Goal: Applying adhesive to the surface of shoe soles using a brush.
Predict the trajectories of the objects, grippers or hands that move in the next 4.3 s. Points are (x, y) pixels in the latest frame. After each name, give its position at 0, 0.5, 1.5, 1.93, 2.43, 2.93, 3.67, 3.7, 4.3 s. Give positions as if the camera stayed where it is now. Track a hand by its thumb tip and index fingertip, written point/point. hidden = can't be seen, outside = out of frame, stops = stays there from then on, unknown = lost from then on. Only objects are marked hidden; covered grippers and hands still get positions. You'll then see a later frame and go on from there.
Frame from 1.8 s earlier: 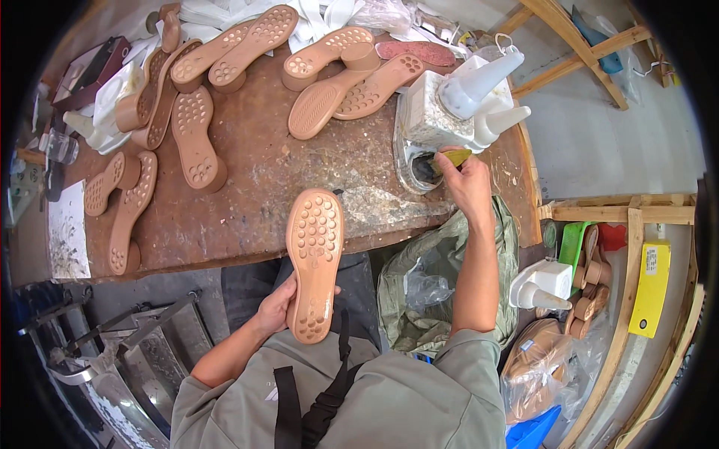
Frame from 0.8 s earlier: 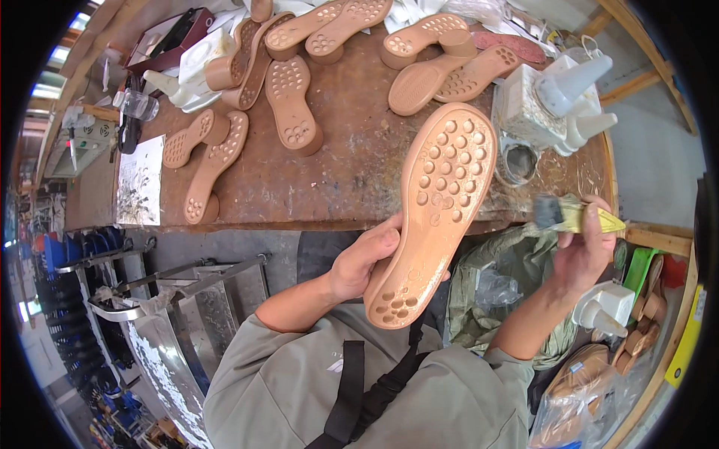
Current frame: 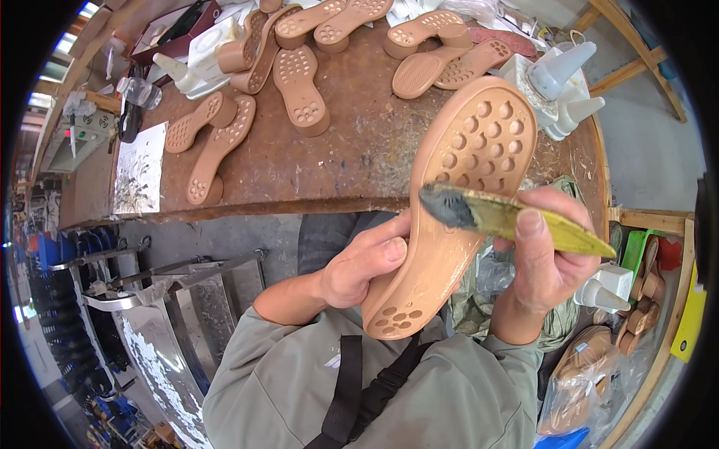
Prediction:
yellow-handled glue brush: (511, 219) (493, 285) (447, 323) (448, 315) (445, 326) (485, 296) (555, 170) (552, 167) (558, 171)
tan heeled shoe sole: (452, 208) (448, 193) (427, 199) (431, 199) (441, 226) (434, 253) (364, 164) (362, 167) hidden
left hand: (406, 246)/(447, 217) (399, 228)/(441, 188) (389, 180)/(445, 171) (398, 180)/(451, 177) (419, 199)/(462, 207) (428, 214)/(463, 226) (360, 223)/(353, 169) (368, 231)/(353, 171) outside
right hand: (522, 214)/(532, 193) (494, 289)/(512, 266) (438, 325)/(454, 304) (440, 314)/(452, 288) (434, 324)/(434, 307) (451, 325)/(452, 302) (553, 164)/(548, 154) (554, 162)/(549, 153) (564, 166)/(557, 158)

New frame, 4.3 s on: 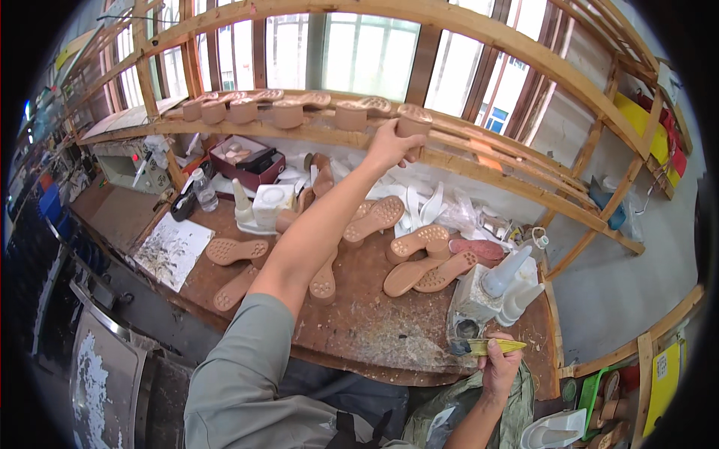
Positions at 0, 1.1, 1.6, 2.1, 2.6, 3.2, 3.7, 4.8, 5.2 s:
yellow-handled glue brush: (490, 346) (487, 343) (484, 344) (490, 350) (484, 347) (496, 337) (486, 329) (484, 352) (458, 352)
tan heeled shoe sole: (322, 174) (321, 173) (311, 175) (378, 224) stops
tan heeled shoe sole: (294, 211) (294, 211) (294, 211) (301, 205) (338, 247) (384, 333) (423, 283) (386, 347) (387, 362)
left hand: (425, 141)/(414, 129) (332, 187)/(318, 174) (274, 163)/(279, 165) (310, 211)/(301, 200) (311, 272)/(310, 267) (390, 353)/(393, 320) (415, 312)/(408, 255) (360, 395)/(351, 326) (302, 375)/(355, 358)
right hand: (493, 342)/(490, 338) (491, 337)/(487, 334) (487, 338)/(484, 335) (493, 343)/(490, 339) (485, 341)/(482, 337) (493, 334)/(494, 333) (482, 328)/(483, 327) (495, 344)/(493, 337) (469, 346)/(473, 337)

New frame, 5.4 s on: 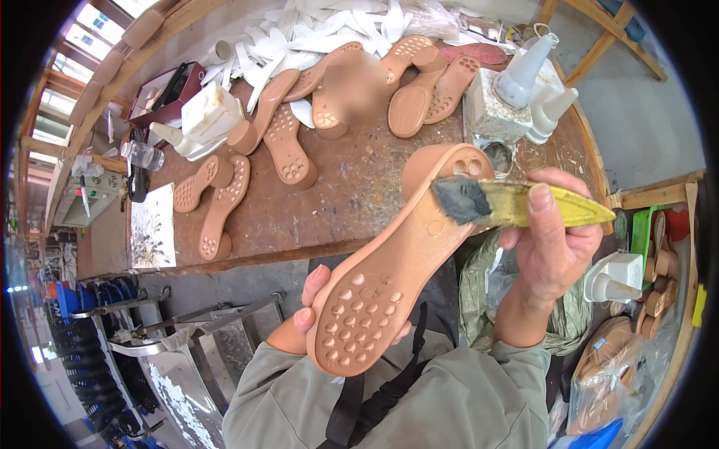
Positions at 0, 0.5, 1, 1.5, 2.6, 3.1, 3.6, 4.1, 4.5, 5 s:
yellow-handled glue brush: (519, 205) (501, 243) (438, 280) (408, 310) (415, 324) (418, 341) (468, 299) (400, 208) (397, 264) (483, 241)
tan heeled shoe sole: (399, 258) (403, 253) (413, 239) (417, 235) (430, 253) (440, 269) (409, 252) (380, 254) (376, 247) (376, 232)
left hand: (308, 289)/(392, 262) (296, 279)/(388, 248) (292, 274)/(381, 222) (324, 251)/(380, 205) (413, 334)/(353, 232) (404, 342)/(382, 235) (386, 325)/(395, 201) (282, 227)/(364, 180) (272, 219)/(382, 168) (296, 204)/(380, 168)
right hand: (538, 190)/(534, 171) (510, 237)/(517, 215) (439, 283)/(454, 258) (406, 311)/(420, 290) (409, 329)/(412, 303) (416, 351)/(407, 335) (467, 323)/(462, 306) (398, 215)/(404, 189) (390, 265)/(394, 243) (485, 236)/(486, 213)

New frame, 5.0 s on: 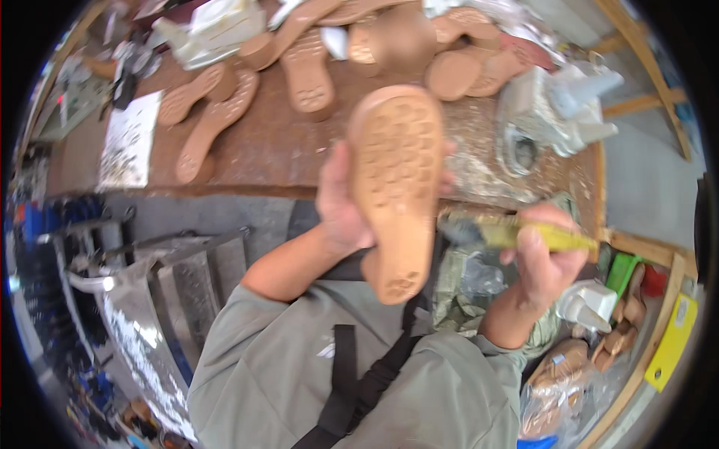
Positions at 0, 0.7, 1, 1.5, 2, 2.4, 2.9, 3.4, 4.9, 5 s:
yellow-handled glue brush: (517, 235) (541, 153) (550, 161) (572, 206) (555, 210) (518, 263) (481, 308) (460, 321) (448, 347) (443, 352)
tan heeled shoe sole: (397, 191) (422, 200) (431, 174) (461, 185) (468, 218) (460, 219) (457, 185) (443, 178) (457, 209) (455, 229)
left hand: (320, 136)/(424, 123) (400, 213)/(418, 201) (409, 186)/(425, 175) (430, 198)/(458, 189) (421, 253)/(450, 225) (412, 257)/(451, 230) (402, 226)/(447, 185) (395, 189)/(450, 158) (419, 191)/(468, 209) (429, 202)/(471, 220)
right hand: (521, 230)/(527, 207) (538, 149)/(539, 146) (547, 154)/(546, 153) (583, 200)/(577, 188) (571, 209)/(575, 189) (519, 266)/(536, 246) (480, 315)/(508, 294) (451, 331)/(479, 313) (433, 350)/(439, 339) (434, 352)/(436, 346)

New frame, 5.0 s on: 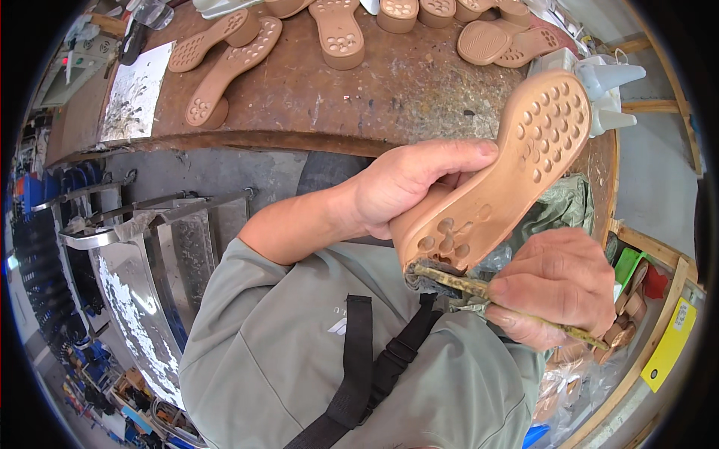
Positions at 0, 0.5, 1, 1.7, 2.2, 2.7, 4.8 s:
yellow-handled glue brush: (503, 297) (537, 279) (591, 166) (585, 176) (591, 185) (580, 173) (563, 170)
tan heeled shoe sole: (500, 180) (485, 209) (443, 149) outside hidden hidden hidden
left hand: (482, 143)/(516, 173) (482, 169)/(499, 203) (408, 109)/(466, 153) outside unknown
right hand: (487, 301)/(504, 286) (515, 299)/(512, 282) (596, 168)/(590, 149) (592, 171)/(586, 161) (599, 181)/(596, 172) (585, 163)/(578, 154) (570, 165)/(567, 157)

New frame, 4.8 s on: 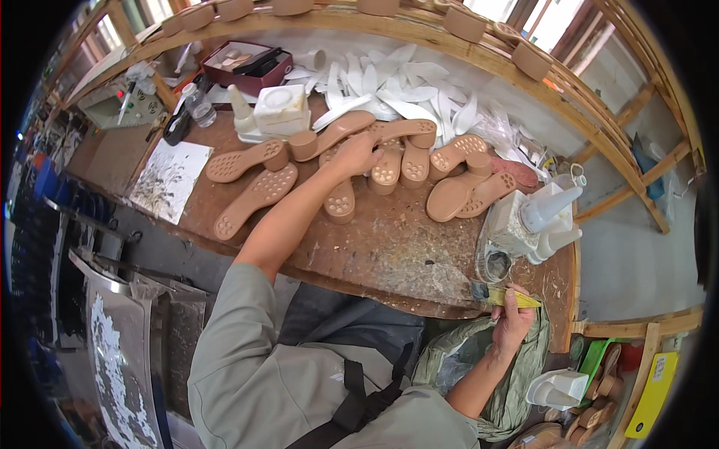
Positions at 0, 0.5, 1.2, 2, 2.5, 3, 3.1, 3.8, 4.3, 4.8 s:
yellow-handled glue brush: (506, 296) (504, 294) (507, 297) (522, 269) (516, 267) (519, 273) (521, 275) (507, 311) (534, 301) (496, 331)
tan heeled shoe sole: (416, 159) (416, 159) (417, 147) (393, 257) (425, 231) (414, 263) (413, 267) (425, 305) (415, 323) (422, 314)
left hand: (382, 157)/(381, 142) (421, 132)/(422, 112) (411, 135)/(413, 135) (396, 285)/(405, 258) (424, 271)/(422, 190) (411, 303)/(394, 235) (411, 307)/(393, 240) (365, 322)/(409, 305) (321, 354)/(388, 334) (327, 343)/(398, 324)
right hand: (510, 292)/(509, 286) (511, 290)/(508, 284) (512, 293)/(509, 286) (520, 265)/(520, 263) (513, 263)/(513, 261) (518, 267)/(518, 268) (519, 270)/(519, 271) (518, 308)/(522, 298) (551, 299)/(549, 287) (503, 333)/(514, 322)

